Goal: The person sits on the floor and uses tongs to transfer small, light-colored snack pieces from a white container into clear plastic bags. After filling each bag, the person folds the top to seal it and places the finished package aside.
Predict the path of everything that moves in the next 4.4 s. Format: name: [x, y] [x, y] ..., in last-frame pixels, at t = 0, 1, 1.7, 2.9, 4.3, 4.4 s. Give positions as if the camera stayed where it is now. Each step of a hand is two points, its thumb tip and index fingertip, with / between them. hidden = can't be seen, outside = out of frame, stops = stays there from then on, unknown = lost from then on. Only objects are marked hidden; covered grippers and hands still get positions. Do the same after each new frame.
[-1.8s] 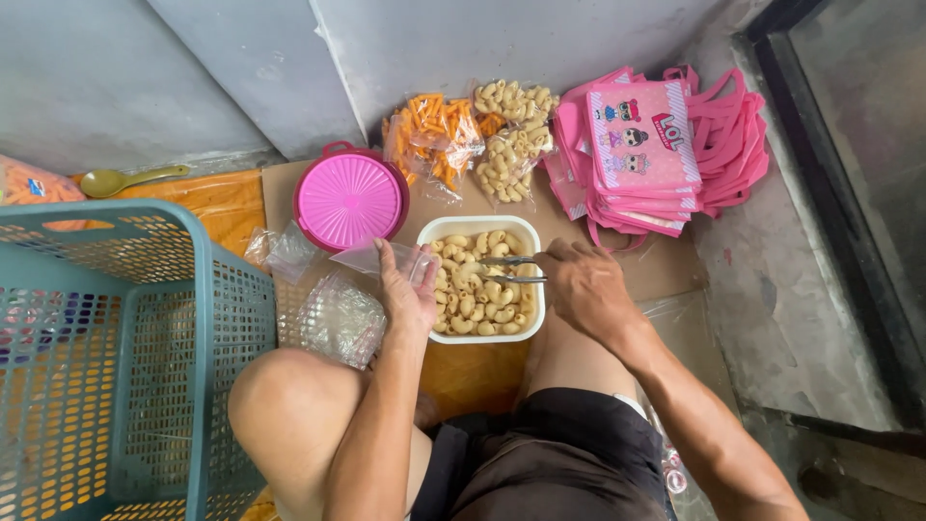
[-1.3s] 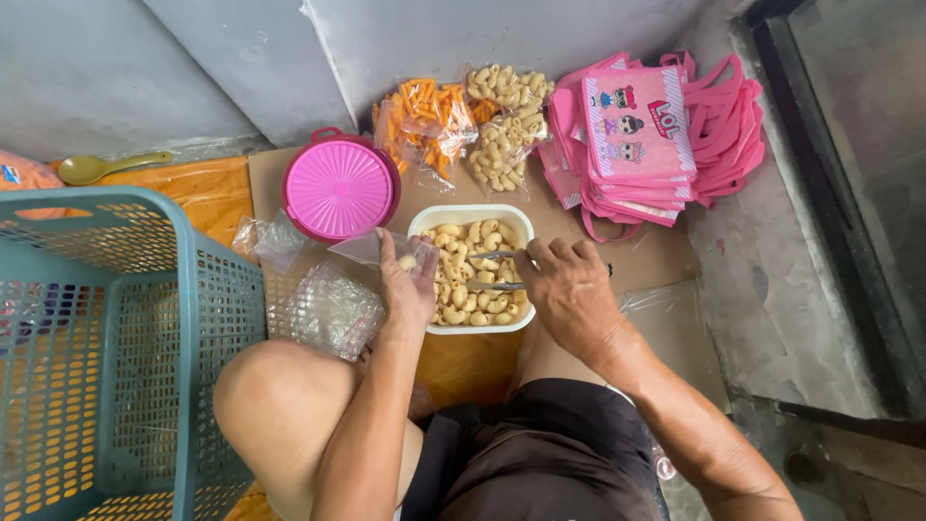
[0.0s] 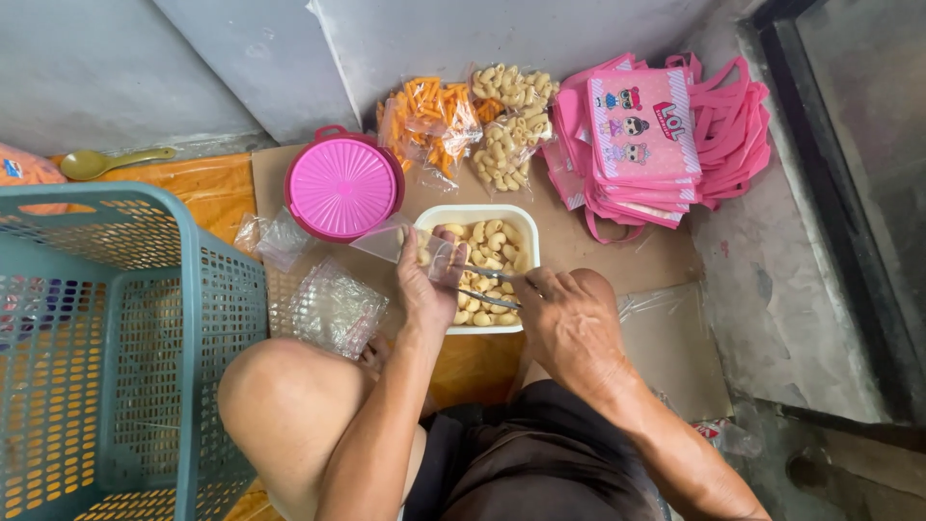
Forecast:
metal tongs: [496, 289] [475, 301] [474, 302] [496, 276] [491, 266] [486, 264]
small clear plastic snack bag: [408, 249] [375, 242] [372, 242] [394, 246] [370, 250] [368, 249]
left hand: [405, 221]/[416, 228] [369, 219]/[383, 223] [365, 222]/[382, 227] [388, 225]/[407, 226] [360, 229]/[380, 226] [358, 229]/[377, 226]
right hand: [523, 311]/[515, 294] [498, 313]/[494, 309] [495, 317]/[488, 304] [512, 299]/[508, 272] [508, 291]/[504, 266] [503, 281]/[496, 268]

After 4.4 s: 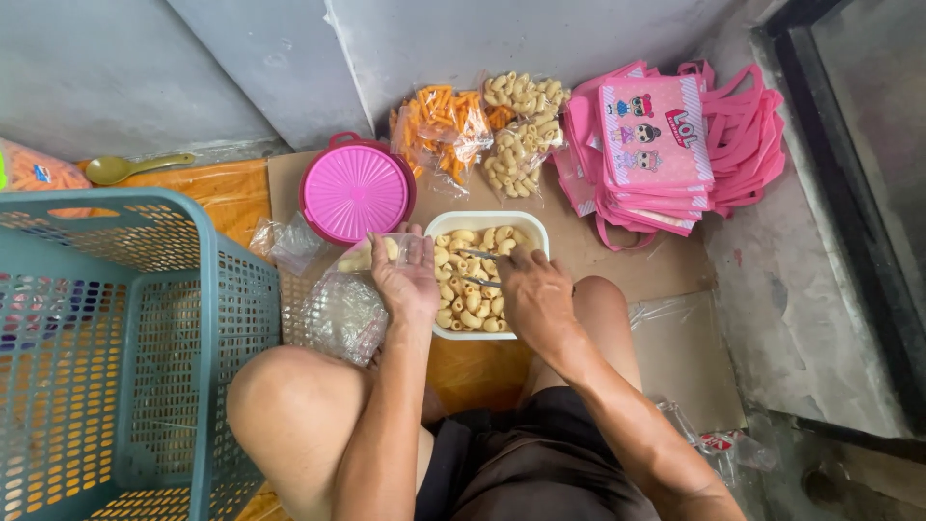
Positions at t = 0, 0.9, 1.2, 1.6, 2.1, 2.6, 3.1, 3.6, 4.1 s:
metal tongs: [495, 269] [495, 282] [506, 283] [497, 279] [494, 271] [490, 271] [490, 280] [526, 272] [502, 283]
small clear plastic snack bag: [379, 253] [412, 241] [409, 241] [409, 242] [404, 242] [398, 245] [412, 246] [400, 243] [399, 242]
left hand: [369, 233]/[388, 231] [391, 227]/[421, 225] [397, 230]/[416, 222] [412, 230]/[418, 218] [424, 235]/[425, 224] [430, 240]/[429, 223] [412, 233]/[423, 227] [403, 233]/[413, 222] [395, 232]/[412, 221]
right hand: [512, 286]/[505, 273] [510, 307]/[505, 279] [526, 312]/[521, 282] [512, 306]/[512, 278] [513, 301]/[515, 270] [502, 294]/[500, 264] [506, 300]/[500, 274] [551, 297]/[541, 273] [521, 297]/[511, 286]

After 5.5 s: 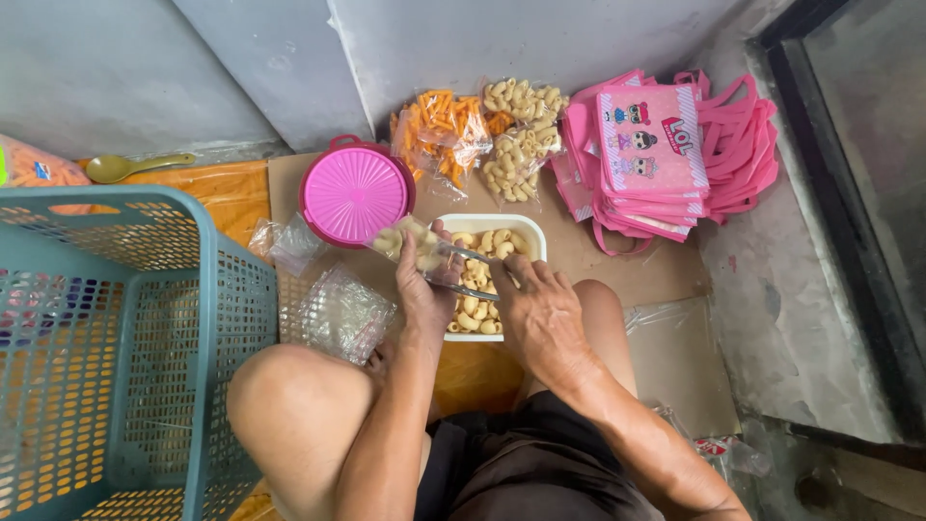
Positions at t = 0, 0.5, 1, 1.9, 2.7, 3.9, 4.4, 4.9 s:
metal tongs: [483, 276] [486, 279] [507, 280] [542, 252] [505, 272] [507, 279] [502, 277] [503, 273]
left hand: [406, 232]/[417, 231] [422, 231]/[425, 229] [413, 235]/[413, 232] [408, 233]/[418, 231] [420, 235]/[428, 236] [436, 239]/[441, 229] [443, 238]/[449, 232] [444, 240]/[447, 238]
right hand: [520, 298]/[495, 274] [505, 303]/[498, 275] [518, 302]/[515, 271] [564, 263]/[559, 255] [532, 294]/[516, 274] [530, 303]/[527, 276] [519, 304]/[518, 276] [518, 300]/[518, 270]

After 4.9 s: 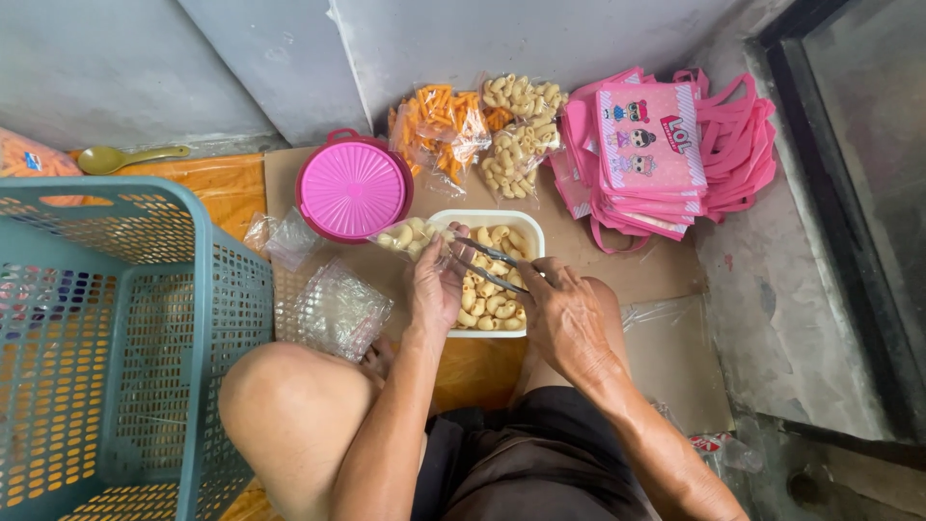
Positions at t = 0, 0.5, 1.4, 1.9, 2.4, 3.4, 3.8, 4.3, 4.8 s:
metal tongs: [501, 269] [509, 268] [512, 284] [510, 278] [513, 276] [528, 275] [510, 274] stops
left hand: [441, 235]/[444, 234] [440, 238]/[447, 232] [449, 245]/[455, 237] [456, 247]/[460, 240] [456, 247]/[460, 242] [456, 236]/[455, 234] [451, 236]/[451, 229] [458, 234]/[453, 232] [440, 233]/[445, 230]
right hand: [515, 296]/[515, 267] [527, 293]/[523, 263] [539, 307]/[530, 284] [535, 300]/[526, 277] [537, 301]/[531, 277] [544, 303]/[549, 276] [529, 302]/[531, 274] stops

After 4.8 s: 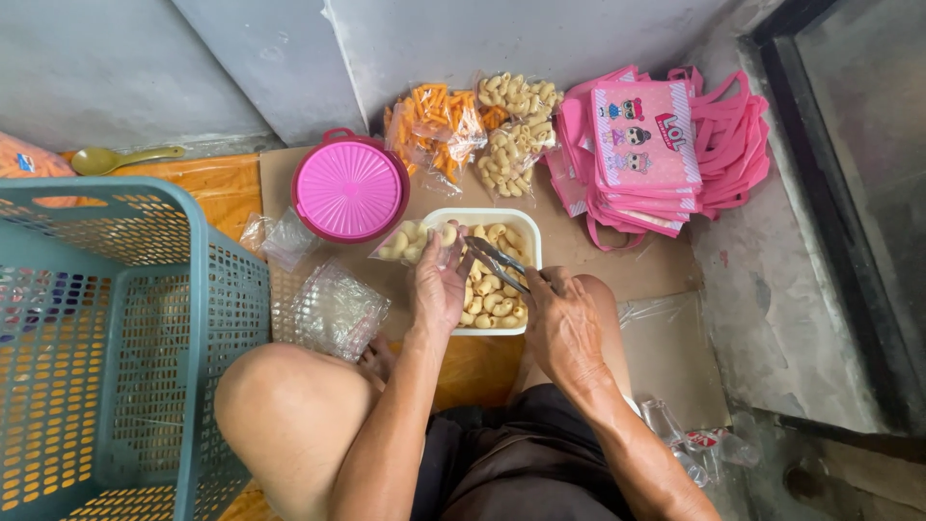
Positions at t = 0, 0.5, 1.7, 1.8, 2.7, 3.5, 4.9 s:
metal tongs: [503, 266] [496, 257] [489, 256] [495, 256] [494, 258] [512, 285] [490, 286]
left hand: [436, 232]/[441, 229] [448, 235]/[446, 230] [445, 237]/[440, 234] [445, 235]/[440, 231] [437, 232]/[433, 232] [418, 234]/[420, 230] [439, 232]/[438, 225]
right hand: [529, 296]/[527, 270] [515, 288]/[515, 263] [511, 287]/[508, 263] [517, 288]/[515, 263] [510, 286]/[507, 263] [541, 286]/[532, 290] [496, 310]/[502, 283]

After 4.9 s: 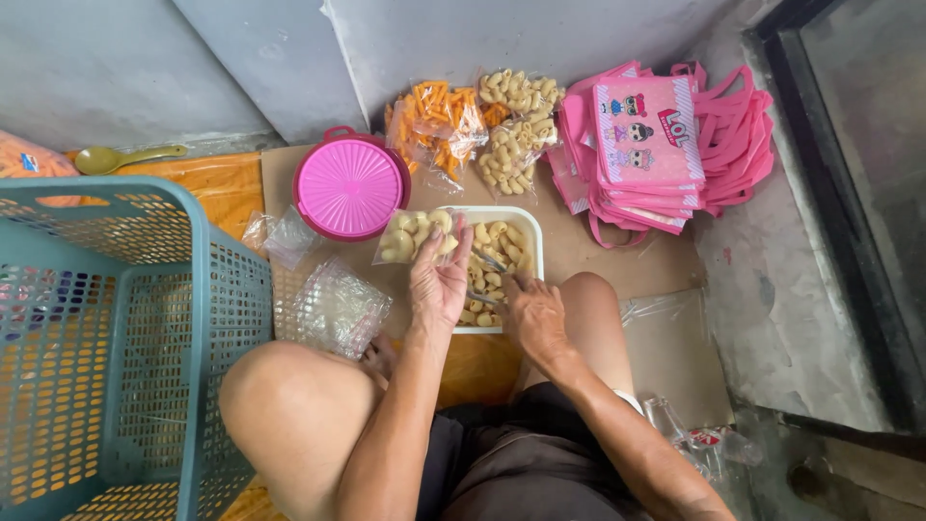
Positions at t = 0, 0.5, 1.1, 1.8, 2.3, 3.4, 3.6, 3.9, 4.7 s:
small clear plastic snack bag: [420, 236] [458, 232] [593, 327] [534, 410] [538, 406] [513, 369] [505, 363] [508, 363] [515, 368]
left hand: [440, 230]/[439, 223] [465, 220]/[480, 212] [594, 314]/[600, 267] [550, 362]/[545, 359] [561, 372]/[548, 355] [507, 341]/[491, 320] [498, 333]/[481, 312] [500, 329]/[484, 313] [515, 338]/[498, 313]
right hand: [498, 308]/[504, 280] [499, 249]/[503, 237] [629, 282]/[623, 279] [556, 374]/[561, 372] [560, 389]/[568, 384] [545, 337]/[561, 333] [529, 335]/[543, 323] [527, 331]/[540, 317] [520, 343]/[534, 325]

